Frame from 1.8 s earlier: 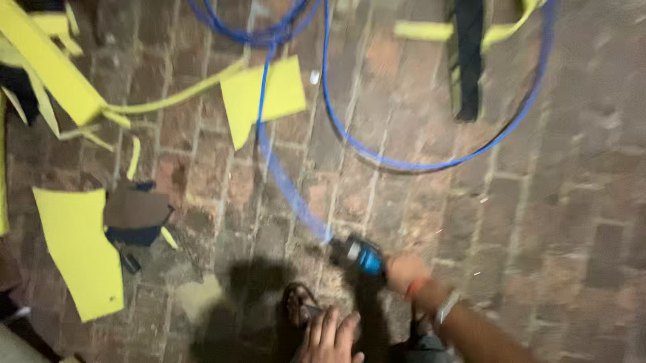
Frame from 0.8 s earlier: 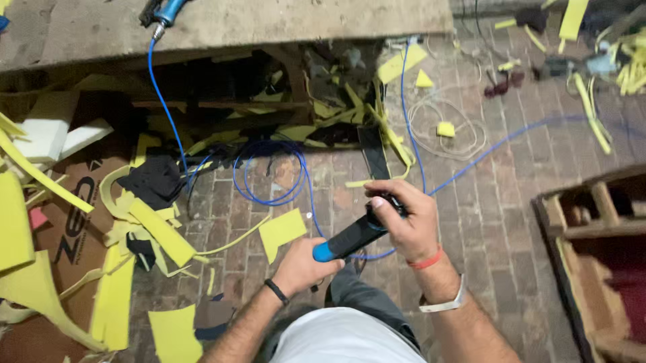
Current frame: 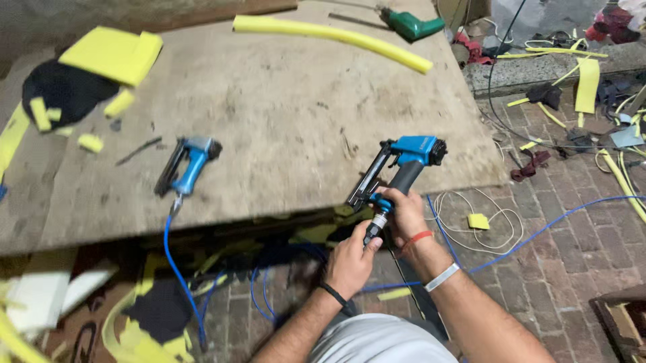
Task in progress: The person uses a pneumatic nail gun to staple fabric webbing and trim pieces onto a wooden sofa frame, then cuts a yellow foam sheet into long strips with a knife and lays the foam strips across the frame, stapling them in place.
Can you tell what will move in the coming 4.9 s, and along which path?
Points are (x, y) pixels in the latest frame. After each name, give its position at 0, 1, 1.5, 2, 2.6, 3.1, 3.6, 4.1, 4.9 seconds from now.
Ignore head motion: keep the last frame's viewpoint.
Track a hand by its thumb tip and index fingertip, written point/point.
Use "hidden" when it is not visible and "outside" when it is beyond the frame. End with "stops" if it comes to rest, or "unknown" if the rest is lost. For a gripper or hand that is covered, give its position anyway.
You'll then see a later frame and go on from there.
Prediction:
blue staple gun with black grip: (400, 171) (367, 110) stops
blue air hose with metal coupler: (414, 282) (347, 41) outside (390, 64) (375, 181) stops
left hand: (379, 238)/(370, 220) (288, 60)/(294, 66) (249, 36)/(233, 42) (280, 153)/(273, 156) (265, 182)/(267, 178) (155, 314)/(162, 305) outside outside outside
right hand: (383, 190)/(379, 188) (369, 141)/(375, 147) (433, 105)/(430, 98) (380, 104)/(380, 93) (308, 140)/(306, 137) (195, 265)/(196, 259) (83, 313)/(82, 310) outside outside/(0, 254)

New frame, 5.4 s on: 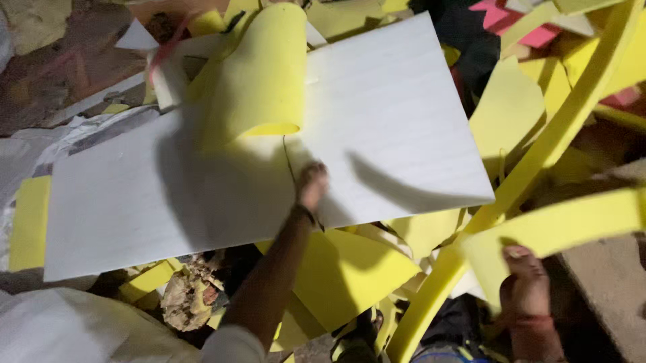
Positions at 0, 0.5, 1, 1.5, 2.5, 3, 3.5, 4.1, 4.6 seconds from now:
large yellow foam sheet: (257, 79) (265, 82) outside hidden hidden hidden outside outside outside
wide flat yellow foam strip: (560, 227) (585, 300) outside outside hidden outside outside hidden hidden
left hand: (329, 170)/(326, 169) (299, 111)/(295, 96) outside unknown
right hand: (508, 259)/(509, 246) outside outside outside unknown

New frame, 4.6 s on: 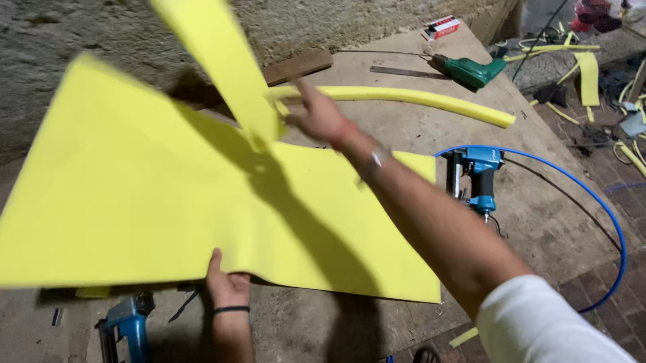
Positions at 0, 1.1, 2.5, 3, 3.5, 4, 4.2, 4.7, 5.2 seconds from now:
blue air hose with metal coupler: (591, 192) (591, 192) (564, 145) (465, 132) stops
large yellow foam sheet: (227, 207) (335, 209) (342, 258) stops
wide flat yellow foam strip: (217, 50) (177, 98) stops
long thin knife blade: (406, 73) (406, 73) (406, 73) (406, 73) (390, 54) (375, 38) (373, 36) (276, 284) (218, 355)
left hand: (213, 251)/(220, 243) (269, 243)/(263, 226) (432, 216)/(408, 195) (409, 202)/(383, 183) (408, 200)/(381, 181) (406, 196)/(379, 179) (409, 197)/(380, 177) (251, 336)/(217, 345) (242, 359)/outside
right hand: (292, 122)/(293, 84) (445, 232)/(438, 227) (562, 161)/(568, 157) (426, 88)/(420, 83) (412, 93)/(414, 84) (403, 57)/(408, 50) (393, 77)/(392, 72) (333, 282)/(326, 279) (276, 315)/(274, 310)

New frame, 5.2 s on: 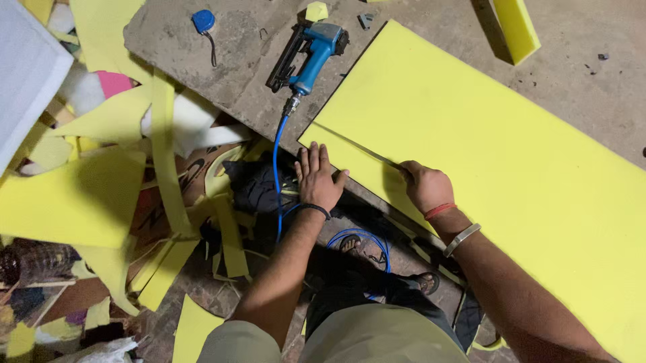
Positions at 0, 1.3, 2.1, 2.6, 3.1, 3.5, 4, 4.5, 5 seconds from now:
long thin knife blade: (361, 148) (406, 193) (595, 333) outside (391, 145) (356, 130) (367, 141) (482, 220) (552, 269)
left hand: (346, 172)/(322, 144) (341, 172)/(314, 140) (403, 221)/(370, 183) (400, 216)/(380, 184) (356, 156)/(335, 132) (366, 165)/(349, 138) (369, 167)/(347, 140) (357, 167)/(335, 141) (437, 228)/(395, 193)
right hand: (403, 172)/(403, 168) (460, 232)/(453, 222) outside outside (442, 175)/(438, 172) (403, 160)/(402, 154) (414, 172)/(412, 169) (540, 263)/(528, 246) (612, 309)/(604, 295)

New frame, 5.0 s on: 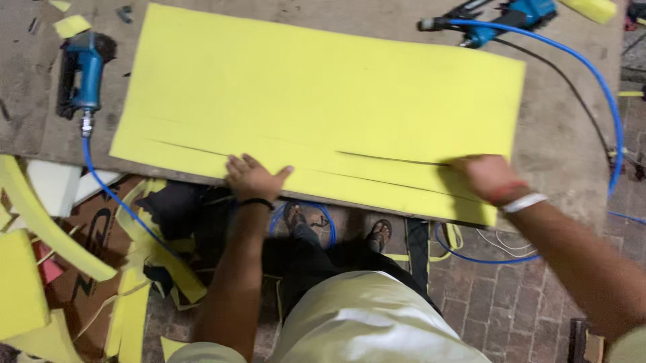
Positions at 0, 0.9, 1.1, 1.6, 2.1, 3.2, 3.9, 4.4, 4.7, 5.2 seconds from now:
long thin knife blade: (396, 159) (420, 94) (288, 85) (187, 92) (245, 107) (459, 157) (448, 103) (216, 76) (198, 70) (257, 88)
left hand: (291, 169)/(242, 154) (262, 147)/(224, 133) (235, 128)/(199, 117) (197, 116)/(164, 104) (198, 116)/(168, 104) (294, 142)/(253, 130) (281, 133)/(255, 114) (204, 95)/(179, 84) (203, 96)/(173, 81) (208, 98)/(176, 84)
right hand: (458, 172)/(452, 162) (468, 140)/(465, 117) (345, 110)/(343, 105) (242, 98)/(240, 95) (300, 116)/(292, 109) (542, 176)/(526, 159) (502, 132)/(502, 121) (274, 82)/(276, 80) (247, 76)/(247, 70) (305, 98)/(299, 91)

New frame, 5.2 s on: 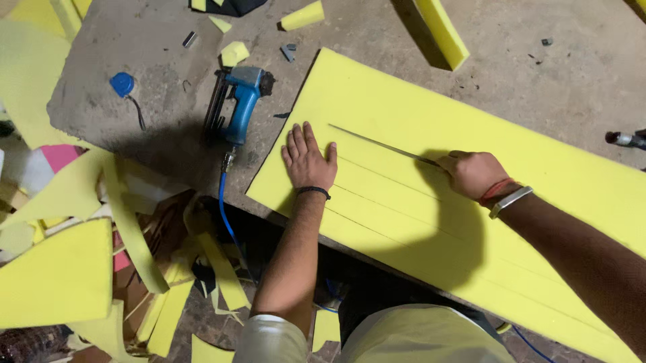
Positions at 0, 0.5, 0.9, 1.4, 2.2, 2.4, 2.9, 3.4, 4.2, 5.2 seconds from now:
long thin knife blade: (386, 145) (494, 196) (496, 200) outside (468, 148) (406, 126) (337, 96) (437, 142) (618, 239) outside
left hand: (333, 145)/(304, 124) (314, 147)/(288, 127) (422, 194)/(386, 169) (413, 184)/(373, 162) (401, 180)/(368, 156) (374, 149)/(339, 128) (347, 122)/(313, 103) (341, 126)/(307, 107) (414, 172)/(383, 148) (475, 196)/(477, 167)
right hand: (441, 170)/(433, 160) (566, 232)/(553, 213) (554, 233)/(556, 225) outside (529, 183)/(528, 178) (466, 152)/(463, 146) (391, 118)/(388, 111) (503, 169)/(489, 154) outside (645, 234)/outside

